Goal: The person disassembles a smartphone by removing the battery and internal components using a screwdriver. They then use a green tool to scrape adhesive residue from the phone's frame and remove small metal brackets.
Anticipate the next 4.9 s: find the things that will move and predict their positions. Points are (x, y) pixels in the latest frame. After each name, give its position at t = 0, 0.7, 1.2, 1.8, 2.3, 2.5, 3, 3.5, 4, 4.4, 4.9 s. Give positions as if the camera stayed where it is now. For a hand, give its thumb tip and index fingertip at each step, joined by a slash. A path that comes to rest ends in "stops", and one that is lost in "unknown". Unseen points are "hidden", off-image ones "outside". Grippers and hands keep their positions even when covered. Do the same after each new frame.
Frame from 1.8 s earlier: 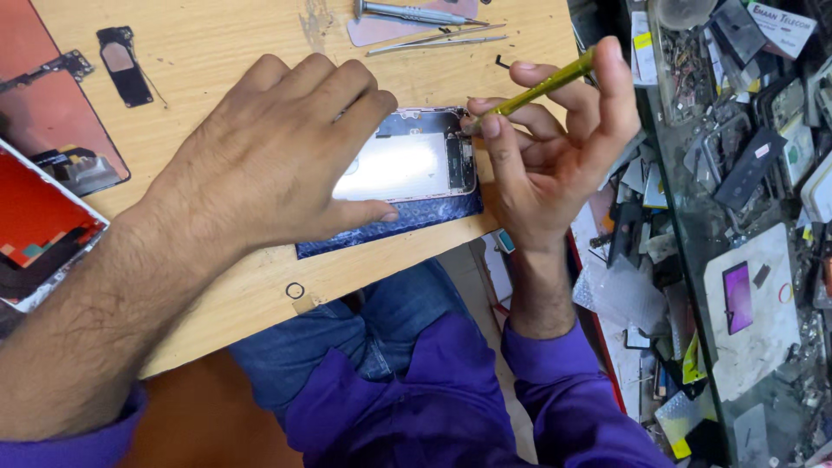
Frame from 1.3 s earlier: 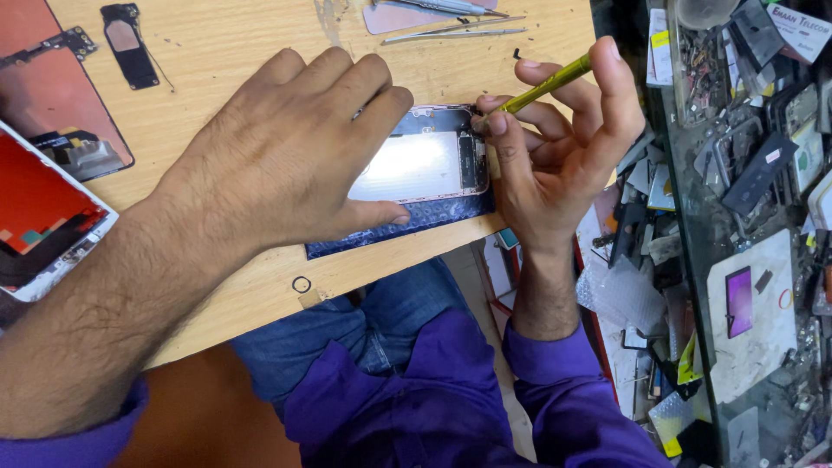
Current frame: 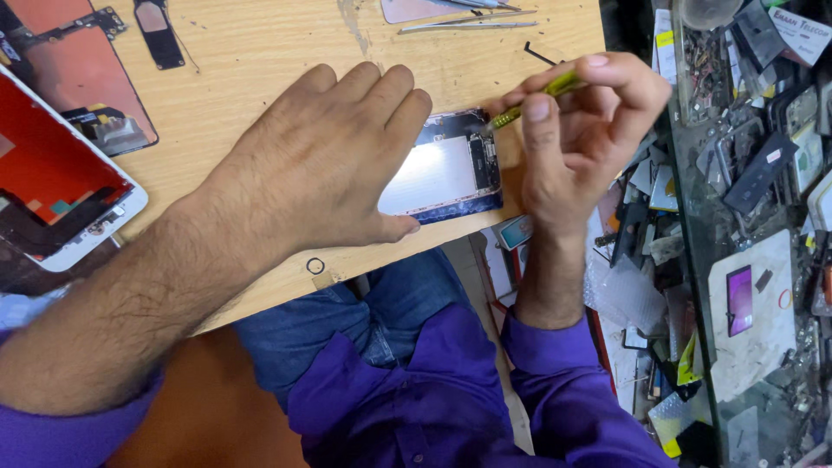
yellow-green screwdriver: (543, 94) (599, 111) (585, 144) (568, 153) (547, 158) (546, 156) (543, 157) (567, 144) (565, 158) (553, 157) (529, 159)
opened smartphone frame: (410, 169) (441, 155) (463, 153) (460, 158) (459, 160) (458, 164) (456, 162) (460, 153) (457, 162) stops
left hand: (404, 217)/(398, 107) (449, 194)/(435, 105) (451, 172)/(435, 157) (418, 169)/(435, 155) (418, 165)/(429, 157) (420, 161)/(427, 155) (422, 160)/(428, 151) (450, 171)/(431, 158) (439, 164)/(421, 167) (439, 161)/(423, 163) (432, 159)/(421, 160)
right hand: (532, 104)/(592, 62) (573, 118)/(697, 97) (565, 142)/(672, 130) (548, 156)/(635, 138) (541, 164)/(597, 146) (545, 157)/(599, 146) (527, 155)/(603, 142) (533, 154)/(655, 143) (536, 160)/(636, 150) (522, 167)/(608, 148) (529, 166)/(579, 148)

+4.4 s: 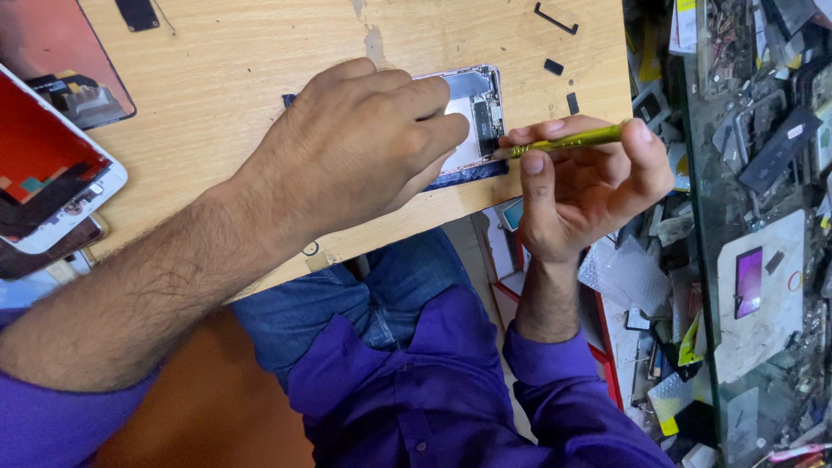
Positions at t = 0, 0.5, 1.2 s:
yellow-green screwdriver: (567, 142) (542, 145) (579, 143)
right hand: (533, 152)/(630, 132) (542, 152)/(600, 133) (540, 148)/(671, 132)

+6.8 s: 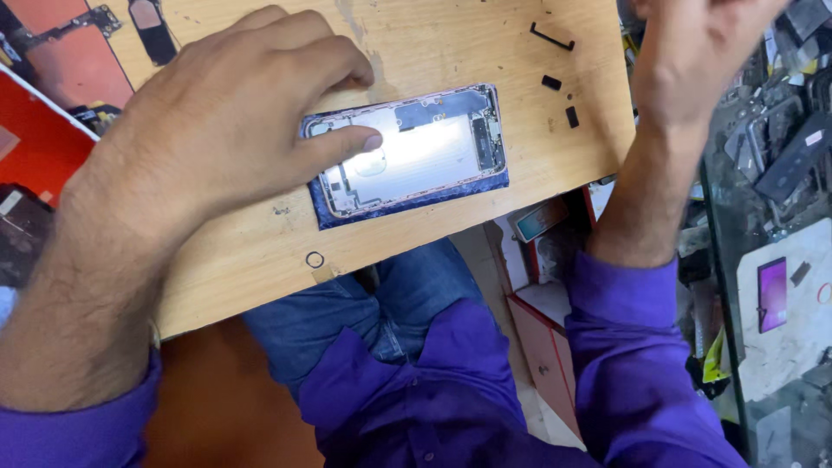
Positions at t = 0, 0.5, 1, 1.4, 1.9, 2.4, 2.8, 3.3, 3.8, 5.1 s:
yellow-green screwdriver: hidden (621, 90) (583, 106) (569, 123) (566, 114) (602, 118) (583, 113) (582, 113) (591, 112) (574, 122)
opened smartphone frame: (406, 151) (411, 131) (417, 126) (420, 127) (419, 137) (420, 128) (438, 131) (443, 129) (442, 128) (436, 124)
left hand: (371, 140)/(349, 78) (392, 200)/(396, 87) (390, 194)/(395, 80) (392, 195)/(396, 81) (386, 195)/(392, 91) (408, 170)/(403, 83) (417, 161)/(406, 121) (417, 157)/(397, 127) (417, 154)/(400, 123) (409, 152)/(376, 135)
right hand: outside (579, 93)/(708, 40) (536, 118)/(655, 82) (558, 131)/(619, 105) (559, 117)/(619, 80) (585, 110)/(690, 102) (562, 112)/(662, 90) (569, 112)/(657, 91) (580, 107)/(679, 88) (557, 128)/(637, 99)

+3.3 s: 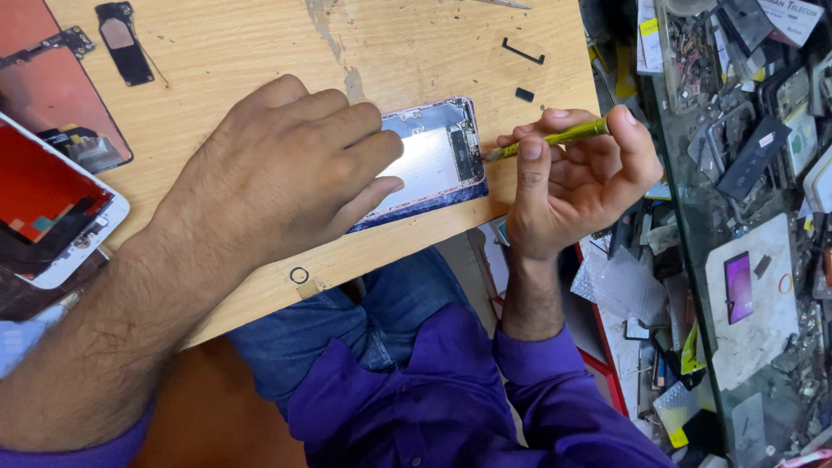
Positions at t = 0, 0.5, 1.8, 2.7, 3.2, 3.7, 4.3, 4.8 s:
yellow-green screwdriver: (551, 139) (559, 140) (544, 151) (539, 150) (542, 146) (519, 141) (580, 99) (583, 100)
opened smartphone frame: (416, 159) (416, 157) (409, 153) (407, 164) (410, 160) (395, 193) (379, 163) (379, 163)
left hand: (392, 189)/(370, 160) (392, 185)/(373, 155) (384, 184)/(349, 169) (360, 169)/(345, 171) (370, 166)/(350, 165) (406, 189)/(386, 164) (333, 70)/(291, 69) (389, 35)/(378, 22)
right hand: (539, 137)/(620, 120) (549, 134)/(640, 117) (528, 155)/(601, 131) (506, 163)/(578, 130) (509, 165)/(611, 122) (469, 151)/(618, 127) (538, 105)/(674, 90) (539, 107)/(677, 85)

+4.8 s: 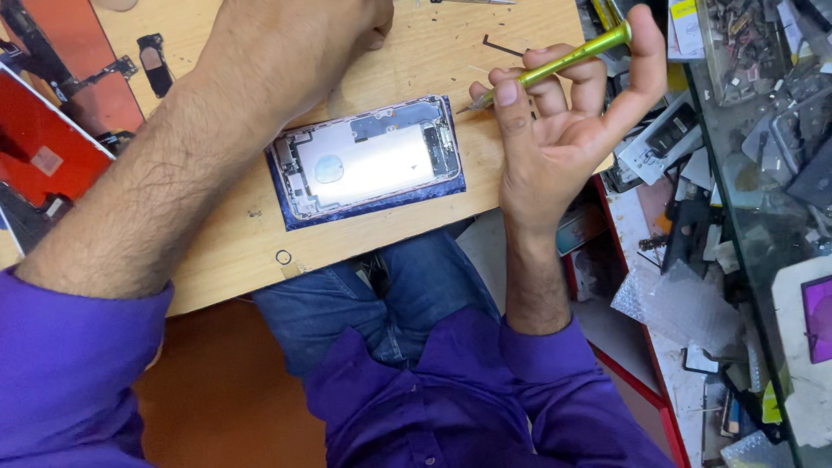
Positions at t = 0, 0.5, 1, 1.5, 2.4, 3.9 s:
yellow-green screwdriver: (549, 68) (560, 66) (562, 65) (570, 67) (544, 137) (512, 206)
right hand: (508, 80)/(643, 41) (517, 77)/(648, 44) (522, 79)/(649, 43) (531, 77)/(665, 40) (497, 141)/(605, 116) (487, 183)/(538, 214)

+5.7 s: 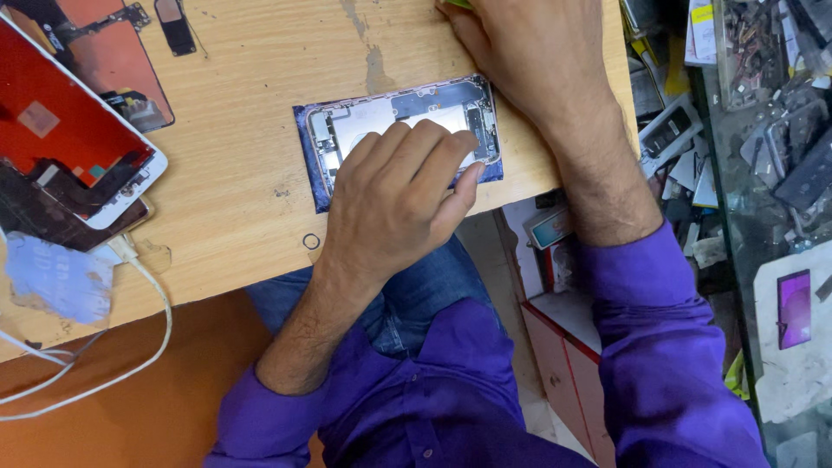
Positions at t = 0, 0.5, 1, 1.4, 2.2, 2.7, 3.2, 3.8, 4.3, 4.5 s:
yellow-green screwdriver: hidden (588, 137) (573, 185) (567, 181) (574, 172) (593, 139) (597, 150) (598, 146) (605, 145) (589, 186)
black rectangular vibration motor: (477, 133) (477, 133) (477, 133) (477, 133) (477, 133) (477, 133) (477, 133) (473, 130) (486, 150) (490, 198)
left hand: (476, 170)/(463, 148) (464, 157)/(454, 144) (468, 168)/(457, 146) (470, 168)/(456, 145) (467, 170)/(454, 146) (482, 168)/(464, 109) (479, 164)/(467, 114) (483, 161)/(457, 102) (483, 156)/(466, 132) (480, 203)/(459, 183)

